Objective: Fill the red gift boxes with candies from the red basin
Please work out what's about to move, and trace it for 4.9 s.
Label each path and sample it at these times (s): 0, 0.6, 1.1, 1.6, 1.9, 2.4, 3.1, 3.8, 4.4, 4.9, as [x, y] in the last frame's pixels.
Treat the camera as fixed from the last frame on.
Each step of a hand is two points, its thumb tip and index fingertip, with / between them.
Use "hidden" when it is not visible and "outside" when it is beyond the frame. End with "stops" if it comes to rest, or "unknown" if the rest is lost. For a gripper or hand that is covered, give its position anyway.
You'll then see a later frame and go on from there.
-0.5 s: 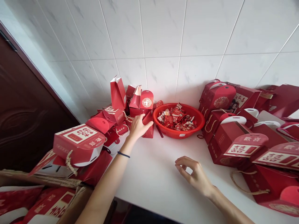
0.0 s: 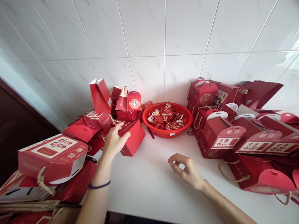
red gift box with oval window: [132, 137] [168, 156] [176, 152] [171, 151] stops
handful of red wrapped candies: hidden hidden hidden hidden hidden hidden [174, 108] [181, 108] stops
left hand: [129, 133]/[125, 123] [175, 190]/[184, 187] [164, 148]/[168, 140] [167, 136]/[170, 143] [163, 117]/[168, 123] [164, 123]/[169, 118] [175, 110]/[172, 111] [171, 131]/[172, 127] [176, 107]/[177, 109] [171, 123]/[170, 122]
right hand: [171, 162]/[168, 165] [182, 141]/[179, 144] [183, 141]/[175, 142] [180, 127]/[178, 131] [182, 111]/[182, 114] [177, 110]/[178, 110] [174, 109]/[177, 107] [179, 109]/[184, 110] [178, 108]/[178, 109] [181, 106]/[181, 108]

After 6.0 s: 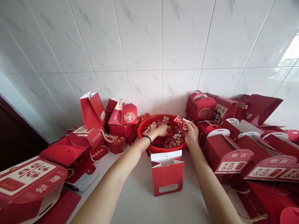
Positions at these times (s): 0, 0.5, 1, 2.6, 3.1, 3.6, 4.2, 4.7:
red gift box with oval window: [168, 175] [168, 175] [168, 175] [163, 163] [162, 164] [162, 164] [162, 167] [161, 168]
handful of red wrapped candies: [182, 124] [182, 123] [181, 124] [164, 145] [163, 143] [164, 145] [171, 142] [173, 141]
left hand: [167, 135]/[171, 135] [178, 134]/[177, 131] [177, 134]/[176, 131] [155, 140]/[157, 141] [156, 140]/[158, 141] [149, 140]/[156, 136] [163, 151]/[168, 152] [165, 127]/[168, 129]
right hand: [184, 121]/[184, 121] [185, 120]/[184, 121] [184, 121]/[184, 121] [164, 140]/[161, 140] [161, 141]/[158, 140] [163, 142]/[161, 144] [168, 139]/[170, 142] [169, 139]/[169, 140]

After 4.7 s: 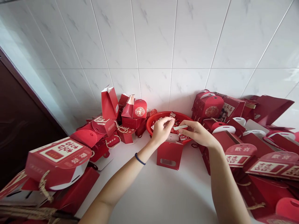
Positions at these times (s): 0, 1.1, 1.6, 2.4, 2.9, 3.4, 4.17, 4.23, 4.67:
red gift box with oval window: [170, 154] [171, 154] [170, 154] [169, 158] outside [270, 103] [263, 107] stops
handful of red wrapped candies: [181, 133] [172, 134] [169, 163] [168, 166] [285, 76] hidden hidden hidden hidden
left hand: [174, 120]/[176, 122] [167, 141]/[171, 136] [166, 143]/[169, 135] [162, 146]/[162, 139] [157, 145]/[158, 146] [165, 156]/[167, 159] [165, 157]/[167, 160] stops
right hand: [178, 130]/[176, 132] [169, 131]/[168, 133] [176, 132]/[173, 127] [174, 150]/[174, 150] outside [277, 96]/[275, 96] [265, 103]/[264, 104] [266, 102]/[265, 105] [250, 102]/[260, 110]

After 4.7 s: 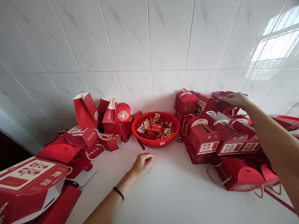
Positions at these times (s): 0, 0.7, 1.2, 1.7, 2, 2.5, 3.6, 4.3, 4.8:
red gift box with oval window: [86, 111] [86, 111] [88, 118] [92, 110] [122, 133] [153, 169] stops
left hand: [154, 158]/[155, 161] [152, 153]/[155, 155] [87, 100]/[87, 93] [76, 98]/[80, 96] [104, 117]/[104, 109] [144, 150]/[147, 152] [156, 141]/[155, 143] [162, 137]/[161, 135] [160, 136]/[158, 134]
right hand: [216, 98]/[224, 104] [211, 79]/[210, 79] [156, 183]/[151, 180] [165, 164]/[164, 163] [168, 146]/[166, 139] [160, 153]/[157, 152] [162, 122]/[163, 122] stops

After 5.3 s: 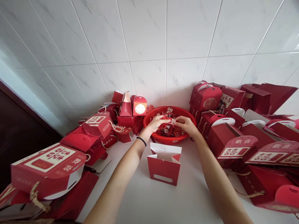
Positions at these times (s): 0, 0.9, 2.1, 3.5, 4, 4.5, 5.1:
handful of red wrapped candies: [170, 121] [181, 115] [174, 116] [181, 113] [181, 113] [183, 113] [170, 119]
left hand: [171, 121]/[168, 117] [174, 137]/[169, 134] [162, 111]/[167, 115] [166, 125]/[165, 122] [166, 126]/[164, 122] [165, 126]/[164, 124] [164, 121]/[163, 117]
right hand: [172, 123]/[175, 121] [180, 114]/[180, 116] [178, 115]/[178, 116] [184, 111]/[186, 112] [184, 111]/[185, 112] [184, 111]/[185, 111] [172, 118]/[173, 118]

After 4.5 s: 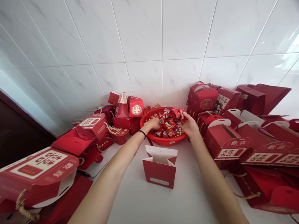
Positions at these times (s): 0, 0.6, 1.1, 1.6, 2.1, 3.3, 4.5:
red gift box with oval window: [160, 169] [160, 169] [160, 169] [160, 153] stops
handful of red wrapped candies: [179, 114] [166, 121] [167, 121] [171, 120] [166, 128] [159, 163] [161, 164]
left hand: [162, 127]/[160, 125] [160, 123]/[159, 118] [159, 124]/[160, 120] [156, 146]/[159, 144] [159, 145]/[162, 136] [159, 143]/[162, 137] [155, 145]/[154, 137]
right hand: [180, 112]/[181, 113] [168, 120]/[169, 120] [165, 122]/[167, 121] [172, 120]/[173, 118] [165, 130]/[164, 129] [160, 130]/[160, 130] [167, 144]/[167, 144]

